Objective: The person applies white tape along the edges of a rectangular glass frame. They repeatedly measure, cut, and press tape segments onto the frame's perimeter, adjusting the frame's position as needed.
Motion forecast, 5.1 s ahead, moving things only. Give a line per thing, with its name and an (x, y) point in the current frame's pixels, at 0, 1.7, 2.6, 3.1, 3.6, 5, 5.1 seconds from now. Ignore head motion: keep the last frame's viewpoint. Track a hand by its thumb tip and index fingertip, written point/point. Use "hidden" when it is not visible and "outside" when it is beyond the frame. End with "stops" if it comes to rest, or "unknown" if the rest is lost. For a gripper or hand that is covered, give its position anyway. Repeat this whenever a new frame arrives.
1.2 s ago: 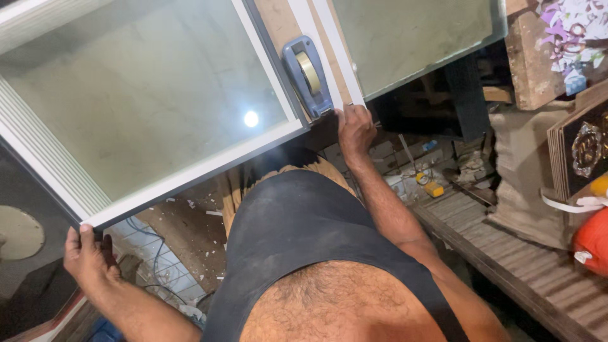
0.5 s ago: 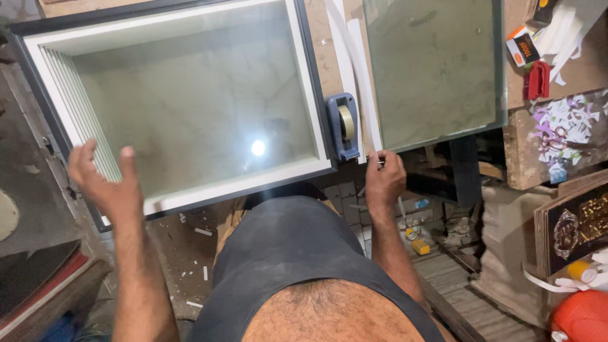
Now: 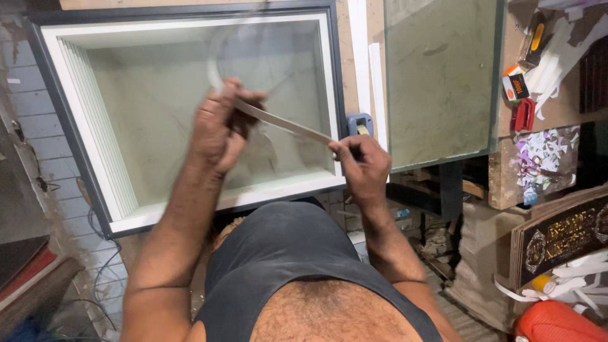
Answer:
long white strip: (237, 103) (217, 187) stops
short white strip: (378, 100) hidden (397, 120) (416, 105) (335, 99) (335, 118) (335, 117)
left hand: (230, 83)/(242, 81) (68, 70)/(75, 67) (95, 159)/(106, 170) (185, 124)/(170, 113) (322, 119)/(317, 93) (327, 133)/(330, 115) (326, 134)/(329, 115)
right hand: (335, 143)/(338, 147) (376, 36)/(379, 38) (390, 162)/(402, 164) (412, 150)/(414, 143) (337, 149)/(338, 138) (360, 149)/(361, 150) (359, 149)/(361, 151)

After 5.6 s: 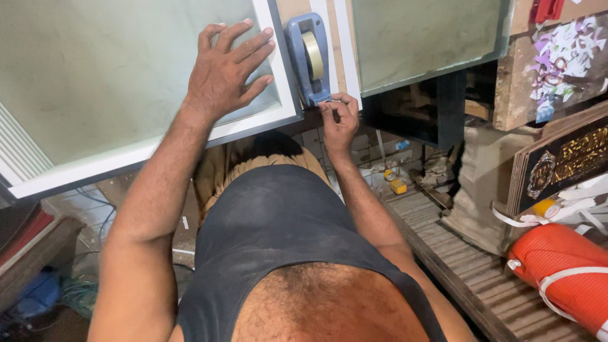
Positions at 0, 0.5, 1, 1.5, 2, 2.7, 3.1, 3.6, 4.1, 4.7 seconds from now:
left hand: (268, 78)/(266, 48) (271, 111)/(269, 46) (266, 117)/(267, 46) (267, 119)/(267, 48) (266, 120)/(265, 49) (268, 122)/(265, 50) (269, 122)/(267, 50) (276, 104)/(268, 43) (317, 170)/(322, 172) (316, 157)/(307, 148)
right hand: (321, 106)/(324, 105) (319, 117)/(322, 115) (290, 116)/(301, 97) (289, 117)/(300, 108) (289, 119)/(297, 113) (285, 115)/(295, 109) (288, 117)/(299, 110) (317, 181)/(340, 166) (340, 173)/(353, 166) (328, 147)/(332, 137)

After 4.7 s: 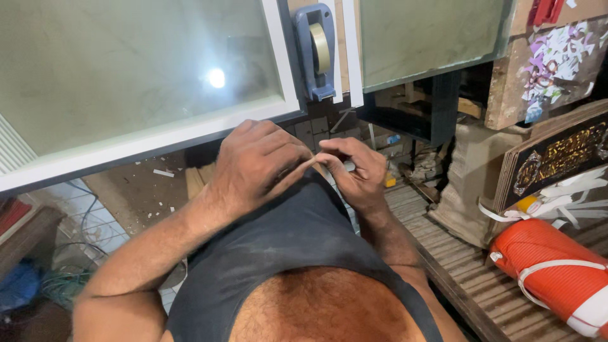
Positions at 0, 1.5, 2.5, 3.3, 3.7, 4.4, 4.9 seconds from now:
long white strip: (143, 144) (143, 144) (143, 144) (143, 144) (143, 144) (143, 144) (133, 137)
short white strip: (279, 46) (279, 46) (279, 46) (279, 46) (279, 46) (277, 42) (286, 35)
left hand: (309, 168)/(300, 158) (271, 112)/(273, 86) (270, 114)/(276, 87) (266, 108)/(275, 82) (266, 106)/(276, 82) (268, 77)/(257, 43) (273, 57)/(257, 34)
right hand: (321, 155)/(326, 144) (282, 108)/(290, 119) (294, 112)/(305, 107) (294, 109)/(304, 106) (290, 109)/(302, 104) (288, 93)/(291, 82) (307, 100)/(280, 80)

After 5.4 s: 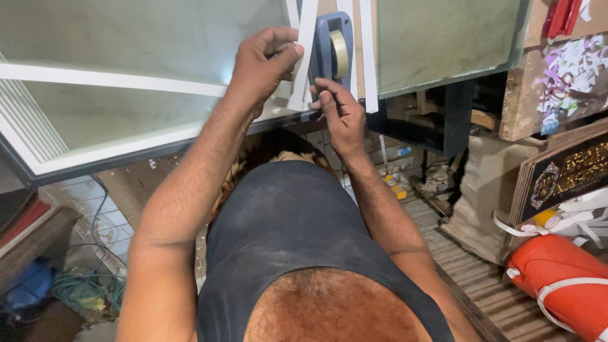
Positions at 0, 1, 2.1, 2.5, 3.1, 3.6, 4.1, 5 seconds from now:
long white strip: (143, 82) (148, 114) (158, 147) (162, 133) (161, 135) stops
short white strip: (306, 36) (313, 50) (292, 38) (292, 36) (296, 42) (296, 44) (296, 44) (288, 39)
left hand: (298, 50)/(296, 38) (285, 134)/(285, 122) (229, 126)/(225, 101) (182, 133)/(172, 127) (181, 153)/(166, 138) (229, 146)/(210, 127) (264, 127)/(274, 115) (271, 128)/(276, 115)
right hand: (325, 96)/(319, 83) (316, 107)/(314, 118) (303, 86)/(309, 82) (305, 90)/(321, 81) (307, 101)/(320, 85) (306, 102)/(319, 86) (303, 103)/(314, 95) (303, 115)/(322, 96)

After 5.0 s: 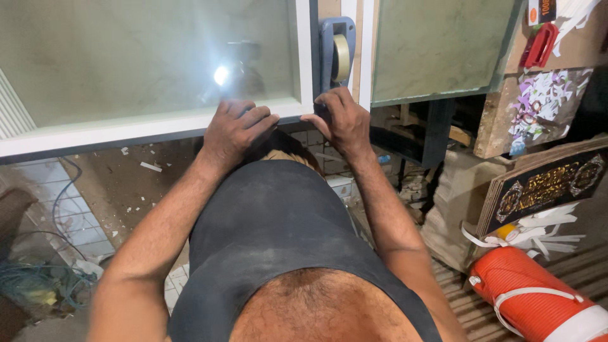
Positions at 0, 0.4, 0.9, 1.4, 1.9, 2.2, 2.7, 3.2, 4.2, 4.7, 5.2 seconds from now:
left hand: (267, 129)/(273, 117) (267, 130)/(273, 117) (266, 139)/(280, 109) (279, 145)/(296, 113) (278, 142)/(274, 99) (270, 141)/(265, 104) (271, 108)/(275, 79) (266, 84)/(270, 57) (258, 23)/outside unknown
right hand: (301, 118)/(321, 101) (294, 118)/(340, 79) (333, 127)/(351, 122) (350, 126)/(365, 124) (333, 128)/(349, 124) (327, 119)/(337, 121) (335, 115)/(352, 110) (342, 108)/(352, 108) (337, 114)/(352, 108) (327, 113)/(331, 109) (330, 109)/(324, 113)

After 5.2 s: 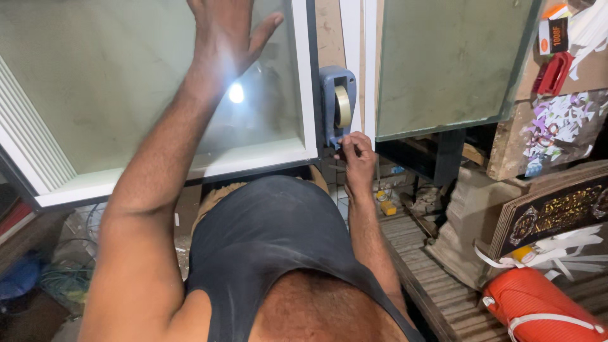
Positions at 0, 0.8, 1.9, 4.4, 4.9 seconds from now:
left hand: (269, 35)/outside (313, 157)/(305, 131) (287, 140)/(292, 134) unknown
right hand: (347, 139)/(341, 141) (333, 159)/(338, 157) (302, 138)/(299, 128) (250, 13)/outside (341, 53)/(344, 27)

